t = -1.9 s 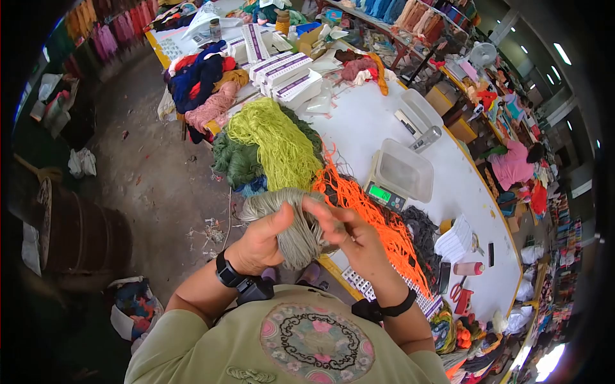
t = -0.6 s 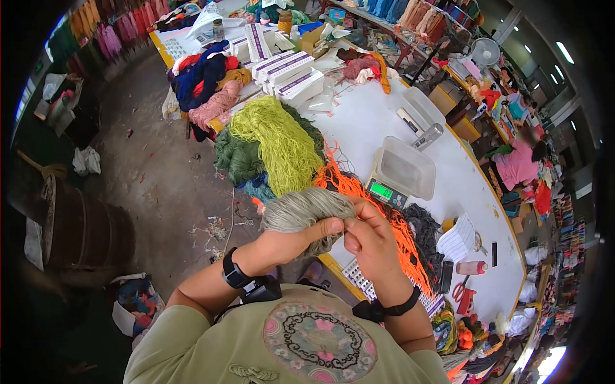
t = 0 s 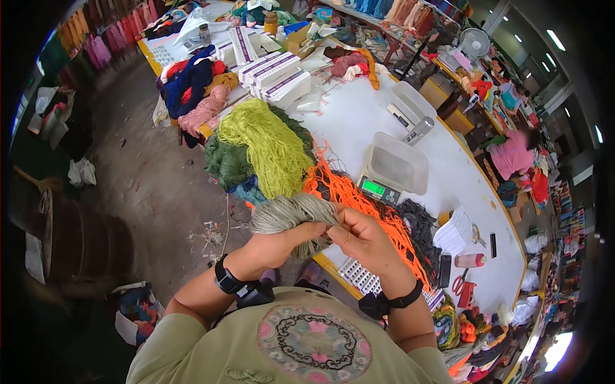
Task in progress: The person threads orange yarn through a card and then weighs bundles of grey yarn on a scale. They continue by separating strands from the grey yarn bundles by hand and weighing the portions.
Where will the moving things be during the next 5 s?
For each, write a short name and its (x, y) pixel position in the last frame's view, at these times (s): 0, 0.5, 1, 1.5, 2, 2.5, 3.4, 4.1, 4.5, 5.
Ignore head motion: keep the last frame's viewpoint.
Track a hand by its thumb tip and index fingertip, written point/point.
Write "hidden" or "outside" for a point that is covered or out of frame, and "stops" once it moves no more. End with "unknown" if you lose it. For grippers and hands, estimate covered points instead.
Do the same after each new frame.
large grey yarn bundle: (291, 215) (271, 222) (207, 192) (165, 185) (278, 196) (322, 219) (316, 224) (309, 204) (289, 209) (291, 217)
small grey yarn portion: hidden (376, 226) (390, 250) (399, 249) (473, 142) (406, 170) (406, 170) (356, 188) (344, 197) (349, 214)
left hand: (324, 226)/(336, 209) (227, 204)/(235, 214) (125, 134)/(135, 128) (117, 148)/(126, 137) (233, 188)/(250, 184) (319, 214)/(319, 220) (320, 220)/(323, 230) (352, 197)/(361, 193) (333, 201)/(339, 200) (337, 219)/(340, 213)
right hand: (332, 229)/(329, 231) (410, 216)/(404, 224) (447, 248)/(448, 254) (465, 241)/(463, 247) (531, 133)/(526, 130) (405, 188)/(408, 185) (397, 198)/(402, 193) (362, 203)/(356, 198) (346, 213)/(344, 208) (350, 223)/(348, 220)

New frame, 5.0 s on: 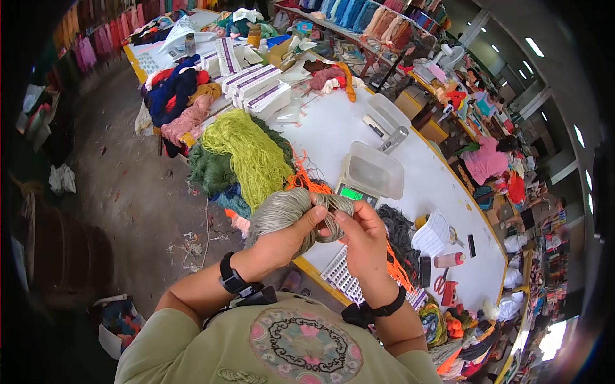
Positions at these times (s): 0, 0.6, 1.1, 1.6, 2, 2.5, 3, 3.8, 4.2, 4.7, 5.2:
large grey yarn bundle: (283, 211) (293, 240) (168, 214) (193, 218) (232, 224) (281, 228) (284, 207) (303, 213) (282, 213) (270, 185) (249, 190)
small grey yarn portion: hidden (359, 225) (394, 280) (417, 265) (443, 173) (394, 151) (375, 168) (375, 168) (374, 166) (321, 176) (314, 186)
left hand: (326, 211)/(328, 207) (242, 197)/(259, 210) (104, 135)/(117, 125) (66, 150)/(86, 119) (175, 195)/(184, 199) (259, 226)/(261, 235) (292, 214)/(285, 227) (311, 217)/(304, 231) (286, 209)/(288, 222) (311, 176)/(323, 176) (290, 180)/(304, 180)
right hand: (338, 215)/(336, 212) (399, 221)/(398, 221) (461, 265)/(460, 268) (458, 243)/(458, 248) (515, 136)/(510, 131) (429, 128)/(428, 130) (373, 209)/(377, 195) (373, 203)/(374, 195) (365, 187)/(367, 186) (321, 181)/(312, 174) (301, 190)/(297, 185)

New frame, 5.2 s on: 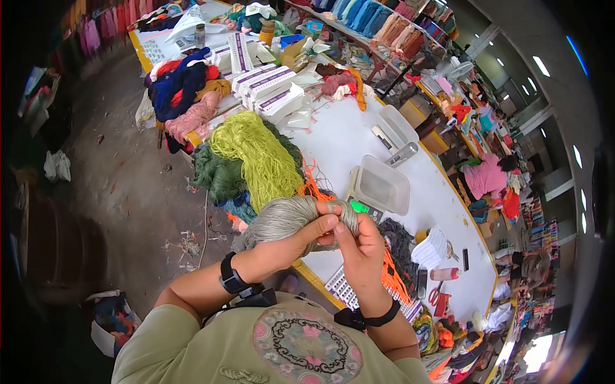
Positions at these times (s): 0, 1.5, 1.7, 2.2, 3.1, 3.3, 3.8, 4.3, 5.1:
large grey yarn bundle: (283, 221) (352, 267) (361, 268) (353, 267) (352, 252) (350, 252) (357, 244) (242, 223) (246, 205)
small grey yarn portion: hidden hidden hidden hidden hidden hidden hidden (388, 290) (447, 214)
left hand: (330, 216)/(340, 214) (348, 215)/(382, 253) (354, 218)/(390, 255) (353, 219)/(384, 250) (375, 250)/(384, 240) (373, 258)/(377, 238) (364, 244)/(374, 244) (176, 134)/(188, 135) (211, 162)/(225, 175)
right hand: (340, 225)/(335, 219) (386, 264)/(395, 254) (367, 269)/(376, 256) (410, 248)/(404, 249) (365, 258)/(372, 257) (369, 259)/(376, 259) (382, 266)/(374, 268) (449, 292)/(448, 295) (516, 204)/(513, 197)

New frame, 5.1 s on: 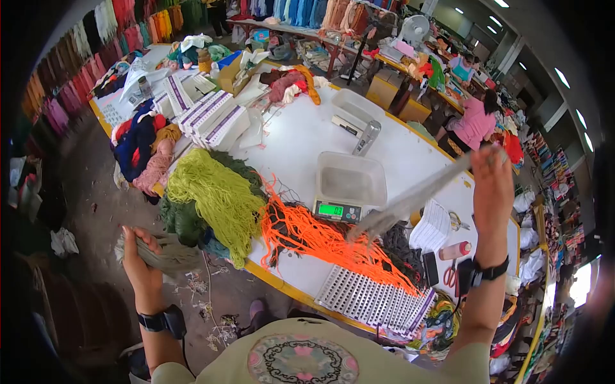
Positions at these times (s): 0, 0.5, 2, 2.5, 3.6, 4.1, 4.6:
large grey yarn bundle: (165, 255) (233, 277) (280, 245) (270, 247) (211, 300) (189, 317) (229, 298)
small grey yarn portion: (413, 199) (348, 177) (344, 183) stops
few thin grey yarn strands: hidden hidden hidden (302, 234) (334, 190) hidden hidden
left hand: (124, 228)/(139, 235) (200, 262)/(212, 273) (307, 236)/(309, 228) (280, 235)/(288, 236) (151, 305)/(164, 304) (160, 303)/(166, 304) (186, 297)/(193, 297)
right hand: (501, 162)/(494, 152) (375, 160)/(376, 163) (315, 238)/(315, 239) (319, 233)/(317, 238) (401, 119)/(397, 120) (359, 208)/(359, 206) (357, 219)/(356, 207)

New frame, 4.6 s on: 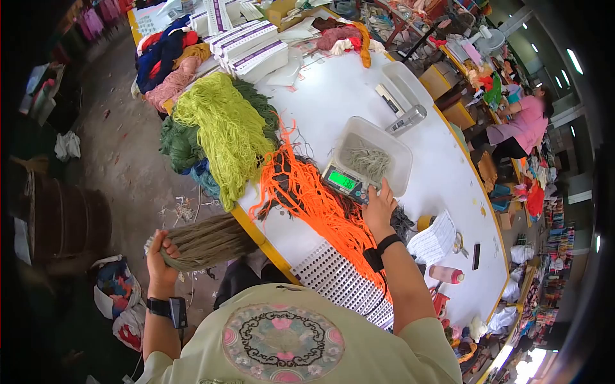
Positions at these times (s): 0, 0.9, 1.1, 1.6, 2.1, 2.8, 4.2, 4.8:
large grey yarn bundle: (200, 244) (154, 221) (155, 211) (159, 205) (156, 203) (140, 199) (210, 249) (221, 236)
small grey yarn portion: hidden hidden hidden hidden (197, 200) (335, 249) (367, 156) (368, 161)
left hand: (155, 231)/(163, 233) (133, 201)/(196, 189) (136, 212)/(202, 192) (180, 225)/(195, 203) (174, 211)/(192, 206) (67, 151)/(71, 145) (183, 242)/(202, 247) (222, 239)/(233, 252)
right hand: (366, 203)/(370, 189) (220, 220)/(221, 206) (189, 226)/(191, 214) (197, 221)/(199, 218) (188, 228)/(192, 231) (411, 259)/(407, 265) (389, 173)/(392, 174) (376, 213)/(383, 202)

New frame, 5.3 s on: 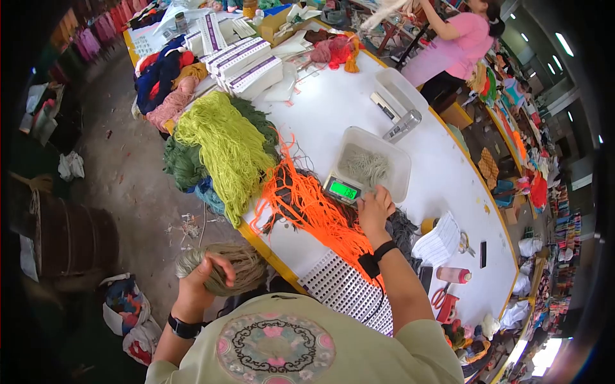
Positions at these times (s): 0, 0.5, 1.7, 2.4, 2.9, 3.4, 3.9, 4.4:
large grey yarn bundle: (223, 268) (175, 260) (155, 268) (111, 184) (125, 195) (214, 254) (233, 242) (270, 232)
small grey yarn portion: (365, 168) (246, 210) hidden hidden hidden hidden hidden hidden
small grey yarn portion: hidden hidden (223, 293) (399, 284) (440, 220) (381, 156) (375, 169) (375, 169)
left hand: (208, 260)/(226, 264) (157, 232)/(178, 232) (159, 271)/(163, 276) (66, 149)/(69, 143) (98, 181)/(108, 177) (187, 241)/(200, 248) (253, 237)/(263, 243) (300, 233)/(315, 219)
right hand: (362, 203)/(366, 197) (210, 262)/(216, 257) (248, 305)/(246, 305) (475, 297)/(470, 300) (541, 199)/(533, 191) (412, 143)/(410, 150) (363, 218)/(372, 202) (299, 237)/(298, 231)

